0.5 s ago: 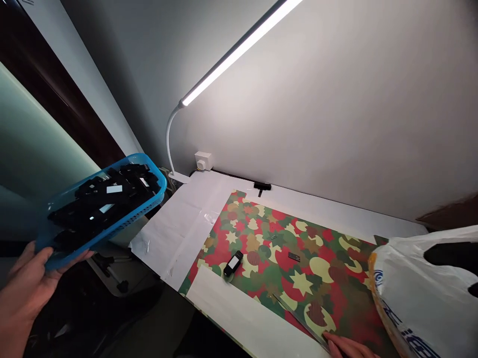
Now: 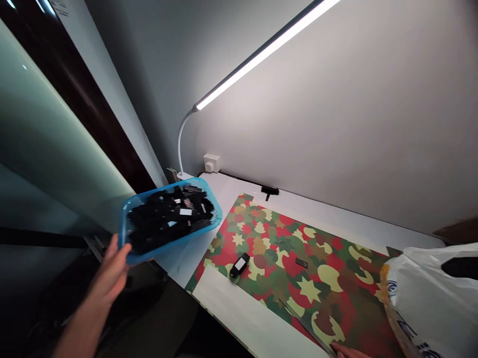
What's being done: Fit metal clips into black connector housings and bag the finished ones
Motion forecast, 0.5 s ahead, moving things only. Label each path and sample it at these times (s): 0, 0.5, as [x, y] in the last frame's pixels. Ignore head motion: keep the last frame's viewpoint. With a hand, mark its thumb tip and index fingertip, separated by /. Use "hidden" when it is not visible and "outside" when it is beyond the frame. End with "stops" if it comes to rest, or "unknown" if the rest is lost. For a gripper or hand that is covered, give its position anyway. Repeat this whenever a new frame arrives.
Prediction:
blue plastic basket of black parts: [170, 218] [202, 228]
black connector housing with white label: [184, 212] [215, 221]
left hand: [135, 240]/[131, 230] [165, 258]/[166, 246]

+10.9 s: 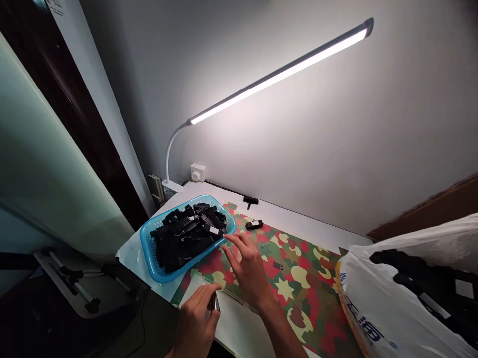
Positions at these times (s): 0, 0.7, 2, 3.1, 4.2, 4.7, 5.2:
black connector housing with white label: [213, 231] [247, 266] [257, 295] [263, 300] [264, 300] [264, 300] [260, 291]
left hand: [212, 303]/[223, 289] [220, 284]/[222, 262] [254, 275]/[257, 299] [264, 279]/[260, 289] [267, 280]/[260, 295] [265, 279]/[262, 294] [258, 272]/[260, 289]
right hand: [226, 246]/[221, 239] [259, 262]/[245, 260] [268, 293]/[263, 287] [268, 285]/[266, 278] [272, 293]/[289, 279] [271, 294]/[283, 279] [255, 304]/[265, 280]

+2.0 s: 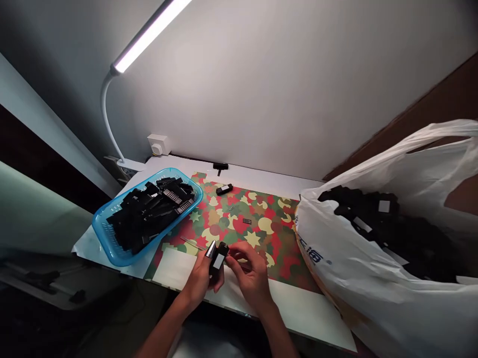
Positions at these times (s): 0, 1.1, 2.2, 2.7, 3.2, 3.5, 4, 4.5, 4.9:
left hand: [215, 242]/[222, 261] [224, 243]/[226, 251] [227, 244]/[225, 257] [225, 244]/[226, 256] [219, 239]/[225, 252] [217, 239]/[224, 248] [223, 238]/[224, 250] [216, 241]/[220, 254] [212, 239]/[223, 252]
right hand: [228, 255]/[226, 250] [229, 248]/[228, 242] [233, 254]/[248, 237] [232, 254]/[241, 240] [217, 268]/[222, 246] [218, 271]/[218, 251] [213, 273]/[219, 251] [213, 275]/[215, 257] [214, 281]/[220, 256]

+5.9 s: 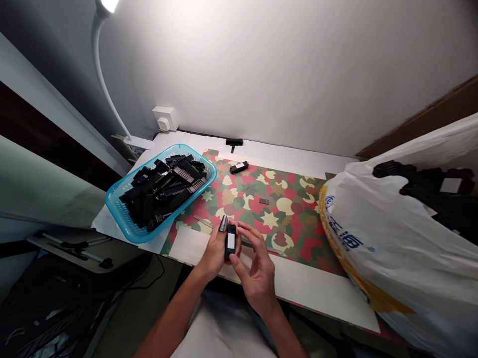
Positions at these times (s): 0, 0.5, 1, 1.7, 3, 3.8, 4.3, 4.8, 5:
black connector housing with white label: [230, 243] [230, 242] [228, 242] [247, 239] [244, 231] [231, 229] [231, 230] [236, 229] [246, 226]
left hand: [228, 218]/[237, 232] [229, 217]/[237, 233] [226, 217]/[235, 234] [236, 216]/[242, 227] [250, 234]/[254, 223] [229, 217]/[228, 215] [228, 217]/[229, 215] [236, 223]/[239, 210] [248, 230]/[247, 217]
right hand: [234, 252]/[239, 229] [231, 251]/[238, 224] [228, 254]/[231, 223] [260, 246]/[251, 228] [254, 228]/[246, 225] [258, 229]/[260, 248] [231, 248]/[230, 235] [251, 234]/[249, 239] [257, 226]/[254, 233]

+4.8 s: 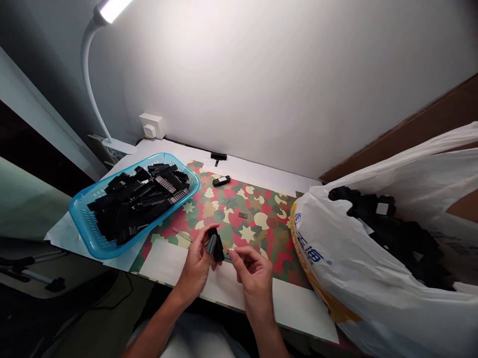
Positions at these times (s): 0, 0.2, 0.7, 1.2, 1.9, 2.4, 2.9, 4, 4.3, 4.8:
black connector housing with white label: [216, 246] [226, 243] [229, 245] [231, 247] [232, 250] [226, 248] [225, 255] [223, 251] [221, 252] [224, 261]
left hand: [217, 239]/[220, 225] [227, 247]/[228, 233] [231, 252]/[234, 236] [231, 255]/[238, 236] [233, 256]/[242, 238] [223, 247]/[232, 228] [231, 247]/[237, 237] [234, 250]/[223, 256] [223, 264]/[218, 255] [224, 277]/[221, 264]
right hand: [230, 250]/[228, 256] [236, 242]/[233, 250] [237, 239]/[234, 248] [241, 240]/[240, 250] [234, 247]/[233, 254] [239, 248]/[239, 237] [230, 249]/[227, 240] [233, 251]/[226, 241] [232, 254]/[225, 241] [238, 255]/[236, 262]

